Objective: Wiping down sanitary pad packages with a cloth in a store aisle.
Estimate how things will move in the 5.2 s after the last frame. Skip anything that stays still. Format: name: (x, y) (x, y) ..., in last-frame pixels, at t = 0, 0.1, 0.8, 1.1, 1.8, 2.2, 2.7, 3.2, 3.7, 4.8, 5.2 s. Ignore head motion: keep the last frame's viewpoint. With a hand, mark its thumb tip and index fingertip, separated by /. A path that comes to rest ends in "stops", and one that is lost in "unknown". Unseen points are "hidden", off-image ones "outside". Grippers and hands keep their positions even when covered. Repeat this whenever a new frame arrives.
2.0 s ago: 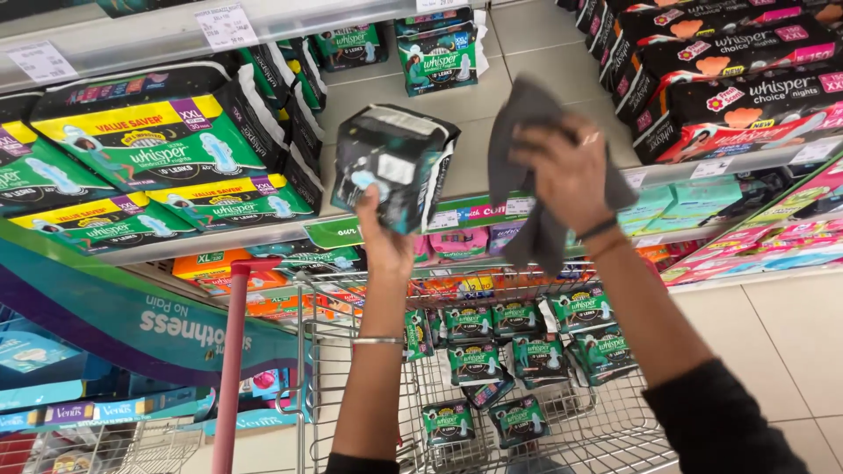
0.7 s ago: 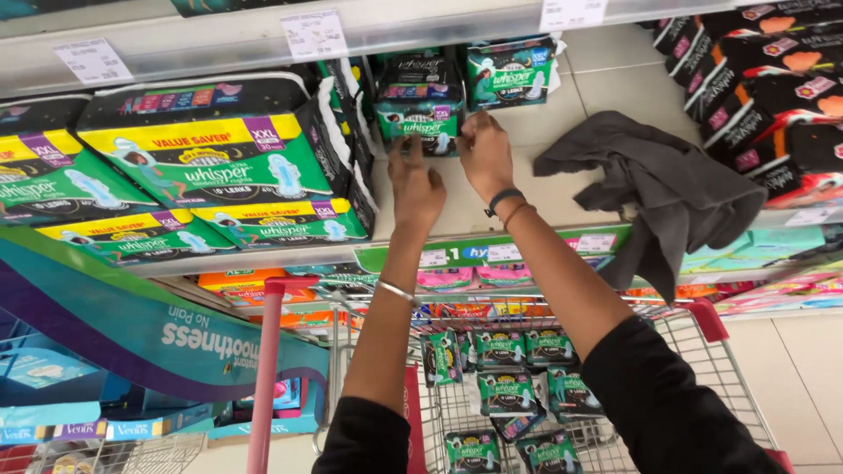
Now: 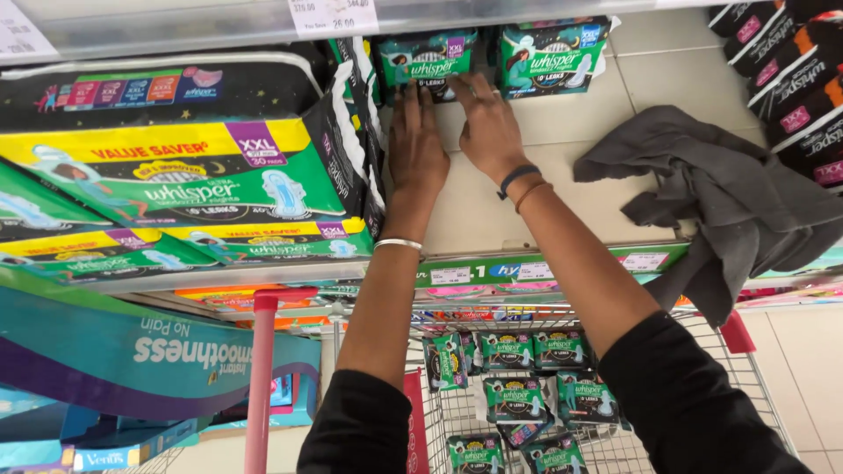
dark grey cloth: (718, 198) (718, 198) (718, 198) (718, 198) (718, 198) (718, 198) (718, 198) (718, 198) (676, 169) (595, 237) (593, 233)
thick green and black pad pack: (447, 361) (447, 361) (447, 361) (447, 361) (447, 360) (457, 366) (492, 390) (608, 303) (558, 185) (544, 166) (533, 161)
left hand: (428, 139)/(421, 88) (436, 146)/(430, 100) (460, 397)/(458, 385) (444, 368)/(431, 350) (451, 385)/(416, 369) (448, 378)/(427, 372) (479, 401)/(431, 368) (558, 319)/(474, 235) (534, 220)/(463, 140) (508, 202)/(464, 134) (495, 172)/(445, 145)
right hand: (477, 123)/(450, 78) (478, 128)/(452, 83) (483, 387)/(477, 375) (463, 407)/(471, 372) (464, 381)/(477, 372) (469, 380)/(483, 376) (512, 383)/(521, 363) (642, 253)/(655, 206) (680, 157)/(686, 113) (559, 265)/(532, 243) (583, 273)/(558, 236)

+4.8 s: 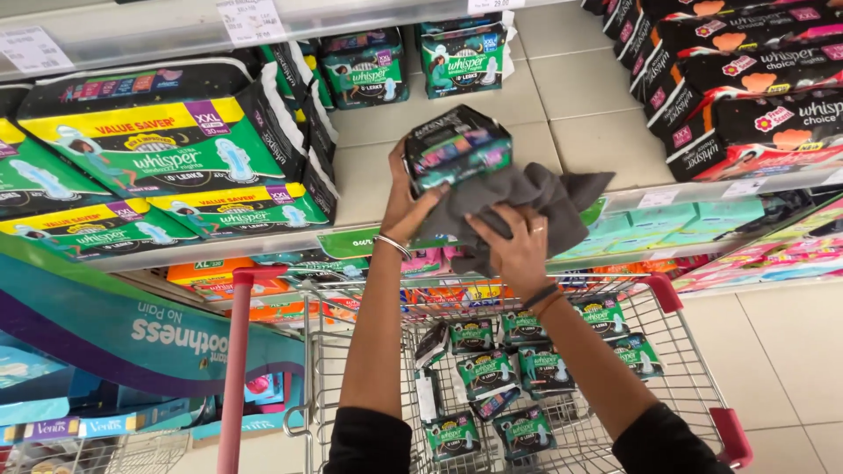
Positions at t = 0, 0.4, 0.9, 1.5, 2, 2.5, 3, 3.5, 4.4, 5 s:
dark grey cloth: (520, 211) (500, 200) (515, 159) (530, 170) (536, 192) (475, 241) (539, 177) (559, 259) stops
thick green and black pad pack: (457, 151) (452, 148) (465, 171) (476, 192) (481, 240) (436, 171) (400, 174) (376, 159) (382, 108) hidden
left hand: (447, 186)/(411, 135) (434, 163)/(400, 147) (450, 168)/(428, 142) (489, 223)/(429, 144) (450, 253)/(464, 183) (389, 195)/(431, 184) (377, 192)/(383, 176) (415, 187)/(349, 158) (377, 154)/(359, 103) (470, 355)/(470, 344)
right hand: (496, 237)/(469, 218) (504, 236)/(477, 206) (541, 202)/(528, 167) (547, 165)/(551, 130) (534, 168)/(519, 158) (492, 268)/(471, 254) (537, 193)/(507, 187) (441, 201)/(441, 148) (415, 139)/(426, 117) (498, 354)/(495, 343)

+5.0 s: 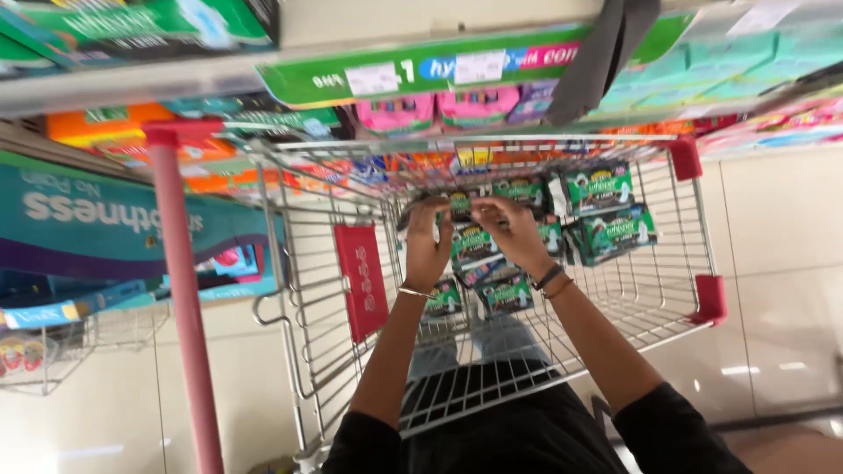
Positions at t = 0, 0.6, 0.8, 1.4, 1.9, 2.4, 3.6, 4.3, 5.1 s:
dark grey cloth: (606, 53) (606, 53) (606, 53) (606, 53) (606, 53) outside outside outside outside
thick green and black pad pack: (485, 271) (475, 293) (469, 292) (460, 269) (497, 191) outside outside outside outside
left hand: (445, 217)/(446, 205) (467, 316)/(442, 287) (464, 311)/(440, 285) (454, 277)/(426, 260) (476, 187)/(428, 143) outside outside outside outside
right hand: (477, 215)/(474, 203) (488, 299)/(496, 278) (483, 295)/(493, 278) (479, 261)/(493, 256) (531, 161)/(541, 152) outside (621, 31)/outside (537, 79)/(565, 8) (541, 80)/(487, 60)

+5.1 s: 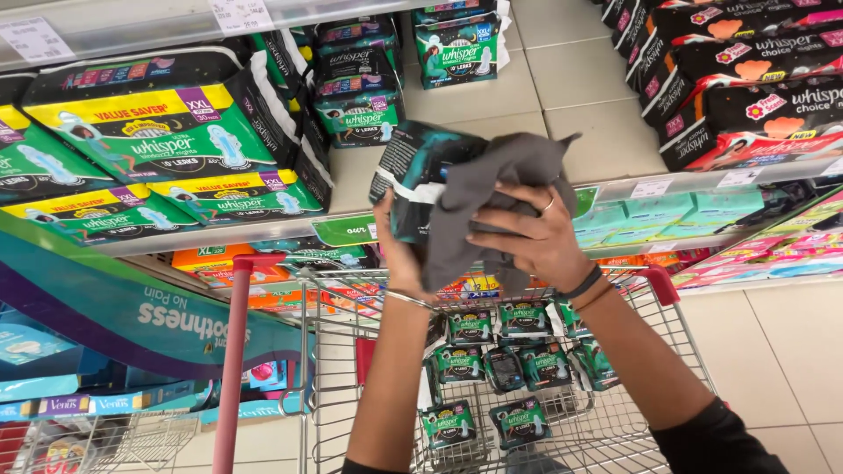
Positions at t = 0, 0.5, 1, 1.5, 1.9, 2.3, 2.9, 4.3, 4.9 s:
dark grey cloth: (494, 198) (549, 141) (537, 148) stops
thick green and black pad pack: (424, 182) (371, 158) (348, 165) (348, 150) (349, 157) (351, 150) stops
slim green pad pack with white edge: (435, 330) (435, 330) (435, 330) (435, 330) (435, 330) (435, 330) (435, 330) (459, 337) (469, 342)
left hand: (382, 195)/(422, 182) (431, 197)/(347, 165) (377, 215)/(346, 190) (388, 211)/(352, 179) (394, 222)/(354, 188) (439, 297)/(432, 280) (493, 393)/(488, 385) (445, 373)/(426, 365) (463, 361)/(457, 353)
right hand: (512, 242)/(475, 232) (522, 147)/(499, 113) (396, 214)/(406, 148) (394, 191)/(408, 142) (398, 197)/(412, 155) (430, 278)/(430, 254) (534, 389)/(540, 372) (475, 338)/(487, 332) (495, 332)/(498, 337)

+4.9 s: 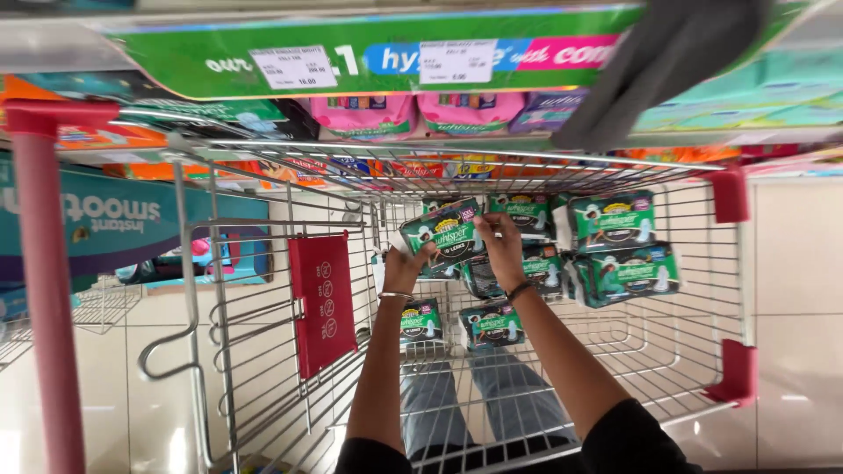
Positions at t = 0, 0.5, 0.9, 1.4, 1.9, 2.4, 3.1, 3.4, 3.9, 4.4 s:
dark grey cloth: (659, 63) (659, 63) outside outside outside outside outside outside (522, 86) outside
slim green pad pack with white edge: (443, 234) (464, 187) outside outside outside outside hidden (540, 83) outside (536, 50)
left hand: (435, 248)/(429, 238) (432, 194)/(413, 168) outside outside (507, 17)/outside outside outside (533, 49)/outside outside (462, 13)/outside
right hand: (478, 218)/(481, 222) (575, 149)/(573, 135) outside outside outside outside outside outside (557, 176)/(519, 164) outside

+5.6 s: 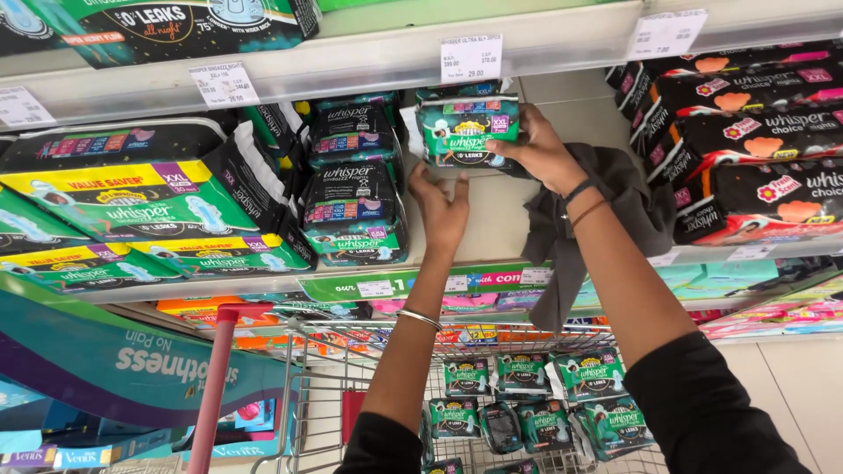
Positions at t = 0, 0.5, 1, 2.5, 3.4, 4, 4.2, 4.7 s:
slim green pad pack with white edge: (466, 132) (459, 125) (458, 123) hidden hidden hidden hidden (471, 149)
slim green and black pad pack: (454, 419) (454, 419) (454, 419) (454, 419) (450, 433) (473, 410) (490, 390) (482, 248)
left hand: (467, 177)/(425, 156) (464, 167)/(424, 141) (466, 170)/(424, 138) (443, 429)/(444, 418) outside/(419, 443) (457, 434)/(437, 404) (481, 418)/(451, 378) (482, 284)/(416, 236)
right hand: (489, 146)/(501, 112) (482, 141)/(492, 114) (481, 141)/(499, 130) (482, 416)/(482, 402) (463, 458)/(451, 412) (484, 442)/(467, 392) (501, 424)/(485, 371) (549, 269)/(565, 213)

